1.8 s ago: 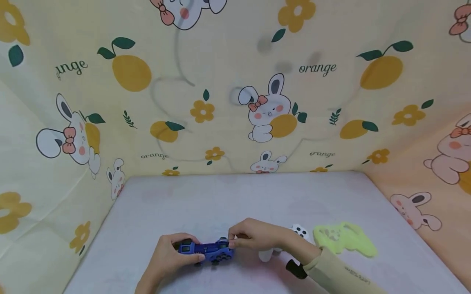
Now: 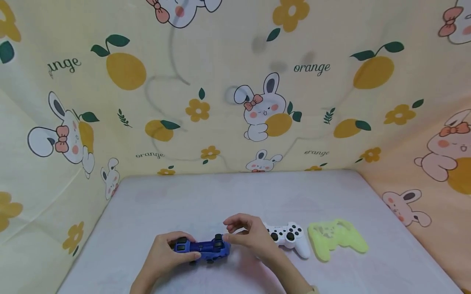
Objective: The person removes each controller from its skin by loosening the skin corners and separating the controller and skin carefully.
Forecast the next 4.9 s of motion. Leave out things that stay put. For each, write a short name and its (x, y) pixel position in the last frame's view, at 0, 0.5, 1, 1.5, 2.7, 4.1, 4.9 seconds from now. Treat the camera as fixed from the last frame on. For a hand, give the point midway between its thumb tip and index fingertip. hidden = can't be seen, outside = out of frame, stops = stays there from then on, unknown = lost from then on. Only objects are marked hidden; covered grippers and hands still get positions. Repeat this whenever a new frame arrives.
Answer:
blue silicone controller skin: (204, 255) (203, 254) (202, 253) (201, 250) (198, 248) stops
left hand: (202, 247) (201, 246) (200, 244) (197, 241) (186, 231) (173, 230) (164, 243)
right hand: (228, 230) (217, 240) (216, 239) (216, 236) (215, 239) stops

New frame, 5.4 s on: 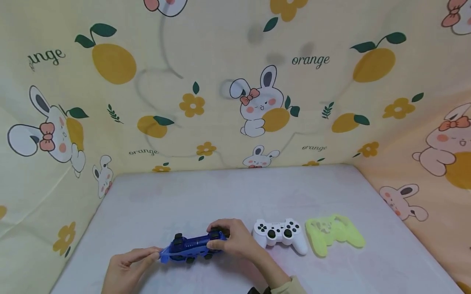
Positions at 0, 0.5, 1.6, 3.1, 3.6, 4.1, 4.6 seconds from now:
dark blue game controller: (196, 243) (196, 244) (196, 238) (195, 232) stops
blue silicone controller skin: (192, 252) (194, 252) (196, 244) (195, 237) stops
left hand: (164, 251) (171, 248) (185, 235) (183, 236) (182, 239) (182, 242) (182, 237)
right hand: (211, 238) (211, 239) (215, 226) (221, 227) (222, 233) stops

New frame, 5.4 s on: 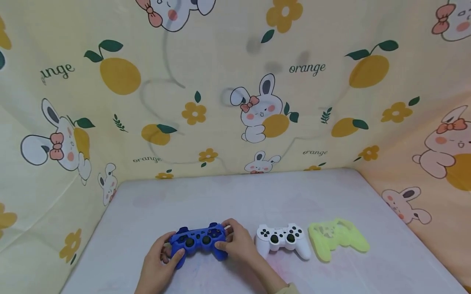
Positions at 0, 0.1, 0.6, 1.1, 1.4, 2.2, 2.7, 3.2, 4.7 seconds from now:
right hand: (223, 236) (223, 236) (225, 239) (224, 240) (224, 240) (224, 238) (224, 237) (222, 241) (224, 245)

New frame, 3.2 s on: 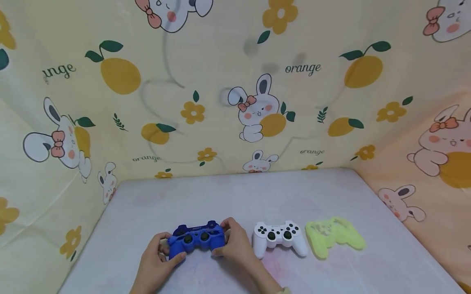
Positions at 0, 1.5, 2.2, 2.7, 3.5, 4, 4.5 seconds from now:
left hand: (184, 243) (185, 241) (187, 231) (189, 234) (190, 232) stops
right hand: (220, 239) (222, 242) (214, 228) (205, 229) (206, 230) (206, 230) (207, 236)

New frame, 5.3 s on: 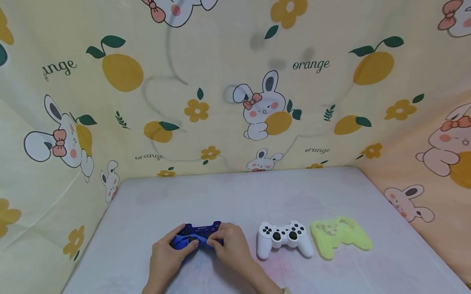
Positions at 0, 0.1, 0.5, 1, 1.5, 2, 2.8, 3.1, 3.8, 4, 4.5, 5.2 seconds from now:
left hand: (196, 232) (196, 232) (196, 231) (199, 234) (199, 235) (198, 234) (197, 245) (197, 244) (192, 242) (191, 242) (191, 242) (187, 246)
right hand: (212, 241) (212, 241) (218, 233) (218, 233) (216, 234) stops

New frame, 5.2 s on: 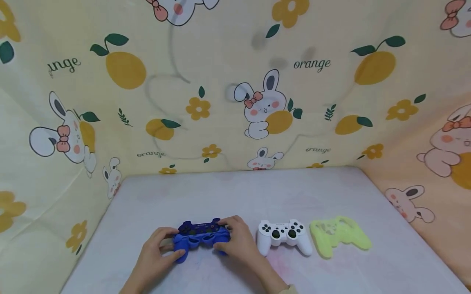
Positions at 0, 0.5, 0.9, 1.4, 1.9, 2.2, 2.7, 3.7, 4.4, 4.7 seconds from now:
left hand: (187, 242) (186, 248) (186, 248) (185, 252) (186, 250) (186, 251) (182, 245) (185, 248) (183, 251) (183, 251)
right hand: (221, 234) (225, 242) (226, 243) (226, 242) (226, 244) (226, 241) (223, 241) (226, 248) (227, 251) (226, 253)

